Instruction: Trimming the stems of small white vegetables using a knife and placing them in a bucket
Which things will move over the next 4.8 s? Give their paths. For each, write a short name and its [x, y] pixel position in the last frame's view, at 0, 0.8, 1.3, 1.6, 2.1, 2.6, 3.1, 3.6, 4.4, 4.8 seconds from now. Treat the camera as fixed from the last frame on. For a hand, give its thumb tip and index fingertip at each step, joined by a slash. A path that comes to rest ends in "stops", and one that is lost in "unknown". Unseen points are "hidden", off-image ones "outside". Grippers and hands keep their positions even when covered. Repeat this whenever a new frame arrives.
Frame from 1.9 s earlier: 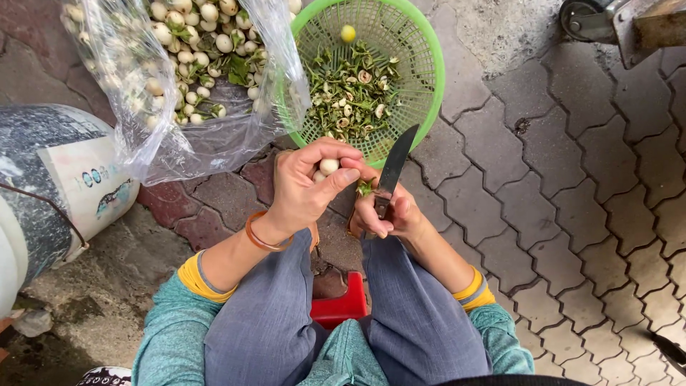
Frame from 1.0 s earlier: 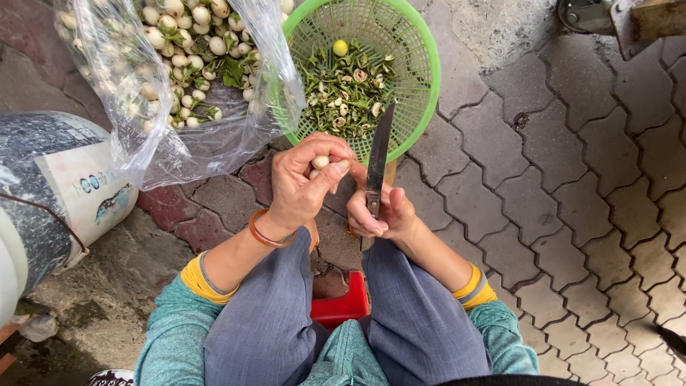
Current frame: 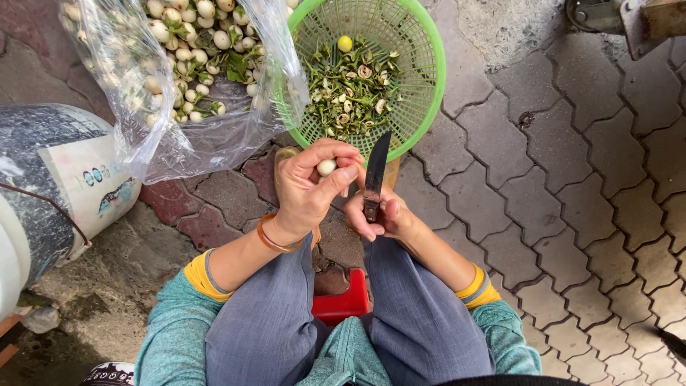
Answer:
knife with dark handle: [373, 184] [361, 164] [356, 158] [364, 169] [360, 174] [361, 176] [352, 154] [348, 161] [348, 149] [348, 153]
handful of small white eggplants: [326, 169] [322, 146] [314, 144] [311, 157] [306, 164] [309, 168] [303, 153] [301, 144] [307, 135] [310, 136]
left hand: [357, 167]/[355, 151] [344, 135]/[347, 128] [335, 129]/[336, 122] [333, 155]/[331, 130] [332, 160]/[332, 147] [335, 163]/[335, 157] [326, 145]/[324, 144] [319, 134]/[319, 134] [326, 125]/[325, 123] [328, 127]/[326, 125]
right hand: [407, 195]/[326, 197] [375, 165]/[332, 164] [377, 152]/[327, 138] [397, 159]/[332, 151] [392, 169]/[327, 159] [389, 174]/[328, 166] [377, 160]/[326, 158] [363, 140]/[316, 147] [357, 131]/[322, 135] [354, 131]/[324, 139]

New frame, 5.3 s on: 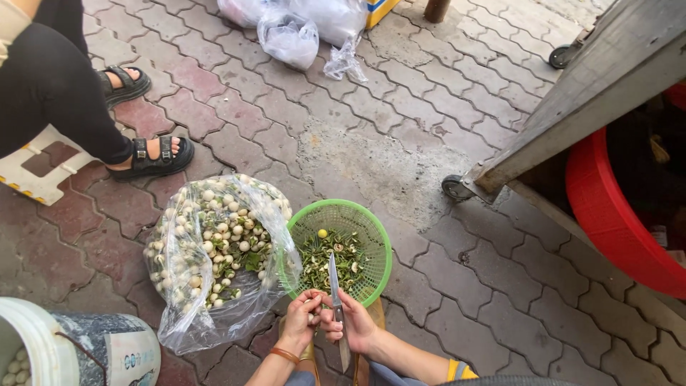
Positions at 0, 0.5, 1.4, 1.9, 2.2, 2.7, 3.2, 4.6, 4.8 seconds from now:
knife with dark handle: [337, 307] [337, 308] [337, 277] stops
handful of small white eggplants: [312, 315] [308, 308] [292, 308] [322, 323] [326, 327] [317, 323] [323, 309] [316, 328] [316, 329]
left hand: [321, 298]/[320, 297] [319, 298]/[321, 296] [309, 299]/[308, 290] [339, 320]/[341, 315] [342, 323]/[346, 318] [324, 302]/[333, 295] [339, 306]/[342, 288] [341, 318]/[343, 313] [340, 318]/[342, 314]
right hand: [338, 291]/[319, 300] [337, 291]/[323, 302] [367, 301]/[368, 277] [328, 381]/[316, 366] [315, 345]/[303, 330] [382, 319]/[363, 284] [364, 353]/[336, 302] [344, 326]/[342, 335] [343, 326]/[340, 334]

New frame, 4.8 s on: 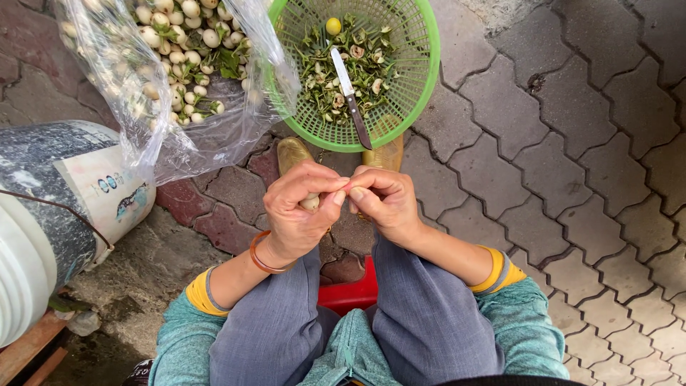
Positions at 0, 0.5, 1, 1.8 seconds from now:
handful of small white eggplants: [310, 200] [311, 202] [310, 187] hidden
left hand: [344, 187]/[348, 183] [343, 187]/[346, 184] [339, 173]/[343, 175] [302, 147]/[309, 133]
right hand: [348, 186]/[343, 193] [347, 188]/[342, 195] [350, 166]/[343, 176] [445, 178]/[435, 164]

